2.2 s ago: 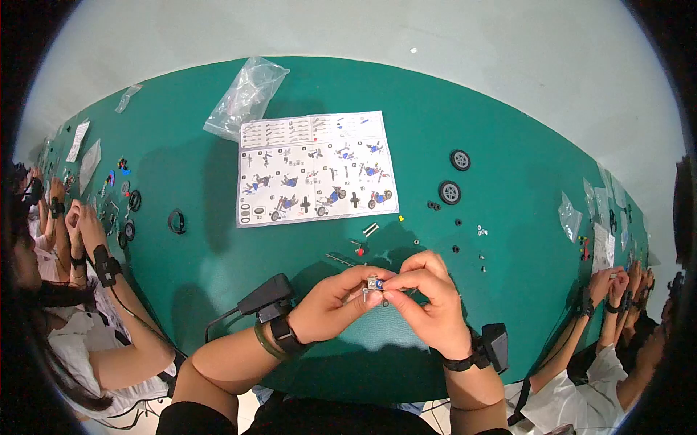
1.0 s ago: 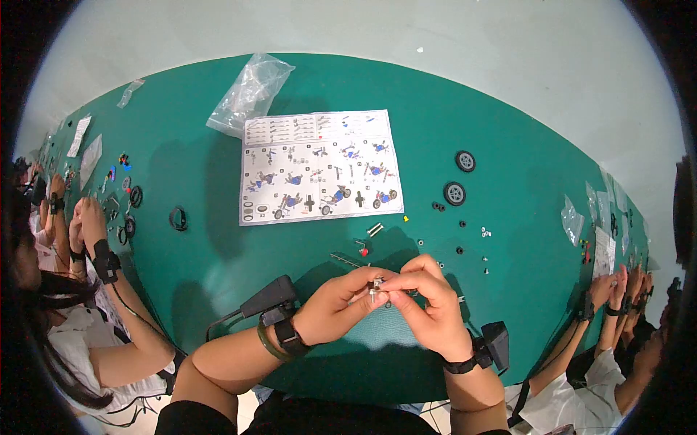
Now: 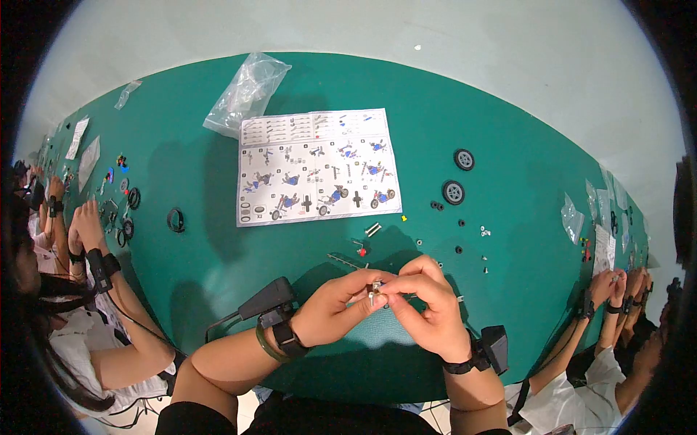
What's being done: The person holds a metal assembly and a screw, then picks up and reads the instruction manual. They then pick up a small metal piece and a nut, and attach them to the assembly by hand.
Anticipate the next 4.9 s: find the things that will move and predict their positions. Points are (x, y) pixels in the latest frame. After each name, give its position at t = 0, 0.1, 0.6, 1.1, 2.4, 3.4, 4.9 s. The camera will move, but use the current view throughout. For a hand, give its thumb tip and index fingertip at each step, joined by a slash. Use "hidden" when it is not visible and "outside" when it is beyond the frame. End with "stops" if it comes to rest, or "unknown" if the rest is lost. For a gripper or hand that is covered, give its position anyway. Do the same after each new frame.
blue and silver metal assembly: (378, 288) (378, 288) (378, 288) (378, 288) (394, 293) (392, 296) (402, 310)
instruction sheet: (318, 165) (318, 165) (318, 165) (318, 165) (318, 165) (308, 166) (363, 228)
left hand: (381, 301)/(394, 283) (381, 301)/(394, 283) (383, 301)/(394, 283) (383, 302)/(394, 284) (383, 303)/(395, 281) (384, 304)/(396, 285) (384, 325)/(408, 306)
right hand: (390, 299)/(387, 291) (389, 299)/(387, 290) (389, 298)/(388, 290) (390, 299)/(388, 291) (416, 276)/(414, 269) (372, 154)/(384, 159) (441, 252)/(429, 243)

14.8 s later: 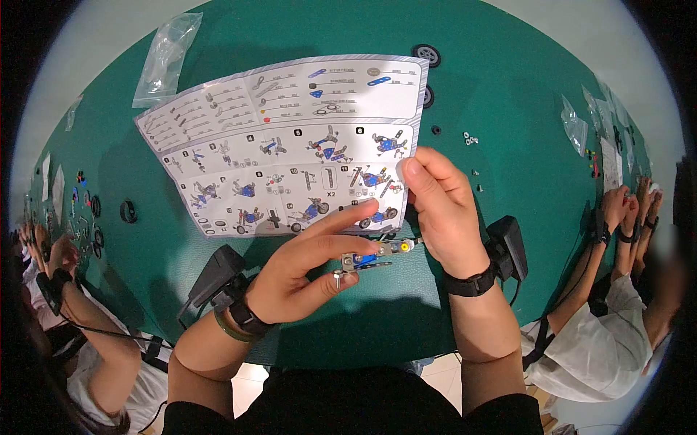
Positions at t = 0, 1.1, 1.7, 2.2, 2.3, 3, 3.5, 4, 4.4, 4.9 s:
blue and silver metal assembly: hidden (373, 259) (378, 296) (382, 292) (380, 288) (373, 273) stops
instruction sheet: (279, 152) (280, 154) (377, 58) (302, 102) (280, 125) (263, 155) (262, 156) (264, 155) (267, 152) (279, 139)
right hand: (408, 163)/(384, 157) (408, 162)/(385, 154) (472, 129)/(448, 108) (432, 146)/(404, 128) (420, 153)/(392, 135) (398, 170)/(375, 156) (399, 170)/(376, 156) (399, 167)/(377, 153) (405, 165)/(380, 150) (417, 165)/(390, 145)

